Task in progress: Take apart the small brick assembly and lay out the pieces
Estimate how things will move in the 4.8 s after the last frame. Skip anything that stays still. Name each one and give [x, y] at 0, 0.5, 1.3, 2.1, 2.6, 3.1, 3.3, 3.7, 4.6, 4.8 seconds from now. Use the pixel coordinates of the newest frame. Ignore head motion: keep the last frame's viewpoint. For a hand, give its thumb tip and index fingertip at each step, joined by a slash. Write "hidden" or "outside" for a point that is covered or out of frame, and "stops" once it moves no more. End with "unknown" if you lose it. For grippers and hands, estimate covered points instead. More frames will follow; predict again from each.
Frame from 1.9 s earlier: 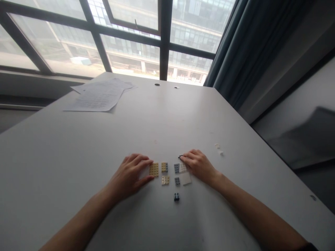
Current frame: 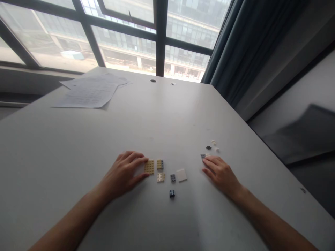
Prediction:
large tan plate: [149, 167] [149, 167] [149, 167] [149, 167] [149, 167] [149, 167] [149, 167] [150, 164] [193, 144] [195, 148]
tan and grey brick piece: [160, 165] [160, 165] [160, 165] [160, 165] [161, 162] [201, 155] stops
grey and white plate: [205, 156] [214, 155] stops
white square tile: [181, 175] [181, 175] [228, 165] [226, 156] stops
left hand: [147, 173]/[148, 161] [147, 173]/[148, 161] [147, 173]/[148, 161] [148, 173]/[150, 161] [148, 175]/[151, 163] [147, 174]/[151, 163] [147, 176]/[150, 166] [145, 210]/[156, 174] [200, 170]/[200, 150] [199, 168]/[199, 146]
right hand: [203, 168]/[201, 161] [207, 172]/[204, 161] [228, 176]/[225, 169] [191, 185]/[187, 173] [155, 186]/[157, 168] [199, 169]/[199, 158] [200, 169]/[199, 157] [205, 168]/[203, 159] [209, 165]/[206, 159] [209, 165]/[206, 160]

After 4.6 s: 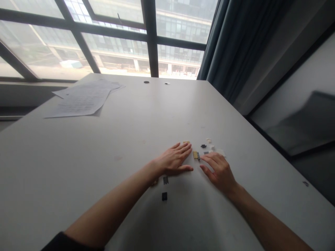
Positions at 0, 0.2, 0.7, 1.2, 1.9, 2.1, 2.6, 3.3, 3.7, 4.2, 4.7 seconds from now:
small tan plate: [154, 183] [154, 183] [154, 183] [160, 176] [191, 162] [190, 165] stops
small grey plate: [166, 180] [166, 180] [166, 180] [170, 179] [205, 165] stops
left hand: [194, 171]/[194, 150] [192, 169]/[192, 145] [142, 226]/[153, 179] [152, 232]/[165, 184] [192, 198]/[194, 166] [169, 189]/[175, 158] [147, 194]/[152, 165] [130, 185]/[134, 160] [75, 196]/[41, 167] outside/[142, 197] [137, 219]/[141, 186]
right hand: [202, 165]/[200, 159] [202, 165]/[199, 159] [187, 187]/[183, 176] [172, 198]/[166, 186] [206, 182]/[203, 170] [200, 187]/[198, 171] [189, 199]/[183, 187] [220, 172]/[217, 165] [249, 177]/[234, 139] outside/[155, 200] [178, 194]/[178, 176]

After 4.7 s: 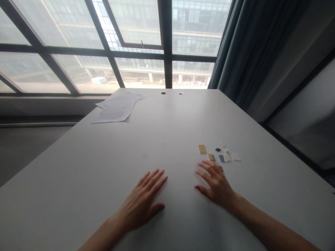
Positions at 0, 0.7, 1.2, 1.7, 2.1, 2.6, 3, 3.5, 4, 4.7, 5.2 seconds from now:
large tan plate: [203, 149] [162, 157] [125, 165] hidden hidden hidden hidden [113, 160] [113, 160] [136, 151] [152, 146]
grey and white plate: [224, 158] [180, 163] [144, 166] hidden hidden hidden [122, 152] [122, 152] [122, 152] hidden hidden
small tan plate: [206, 165] [206, 165] [206, 165] [206, 165] [206, 165] [206, 165] [206, 165] [206, 165] [206, 165] [180, 161] [163, 159]
small grey plate: [221, 169] [175, 172] [140, 174] hidden hidden hidden hidden hidden hidden hidden hidden
dark square brick: [213, 172] [213, 172] [213, 172] [213, 172] [213, 172] [213, 172] [213, 172] [213, 172] [213, 172] [168, 163] [171, 153]
small black piece: [218, 149] [174, 155] [135, 159] hidden hidden hidden hidden [112, 154] [112, 154] [141, 150] [158, 148]
left hand: [163, 206]/[167, 178] [193, 164]/[188, 141] [131, 179]/[126, 155] [133, 182]/[124, 158] [138, 171]/[137, 153] [137, 157]/[136, 147] [91, 158]/[107, 139] [162, 224]/[169, 177] [153, 189]/[155, 168] [169, 150]/[170, 143] [161, 156]/[163, 146]
right hand: [196, 190]/[196, 173] [183, 156]/[183, 143] [141, 179]/[145, 154] [116, 174]/[119, 154] [142, 160]/[144, 142] [175, 186]/[171, 166] [231, 156]/[216, 146] [197, 218]/[183, 179] [192, 201]/[186, 191] [165, 170]/[172, 149] [166, 156]/[166, 143]

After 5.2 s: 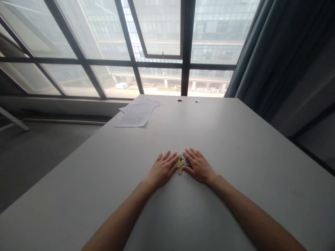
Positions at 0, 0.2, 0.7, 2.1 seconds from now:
small tan plate: [180, 171] [180, 171] [180, 171] [186, 176]
left hand: [178, 167]/[180, 156] [180, 163]/[178, 153] [177, 160]/[175, 159] [182, 180]/[184, 181]
right hand: [183, 168]/[183, 153] [185, 174]/[185, 157] [186, 178]/[184, 164] [189, 176]/[187, 181]

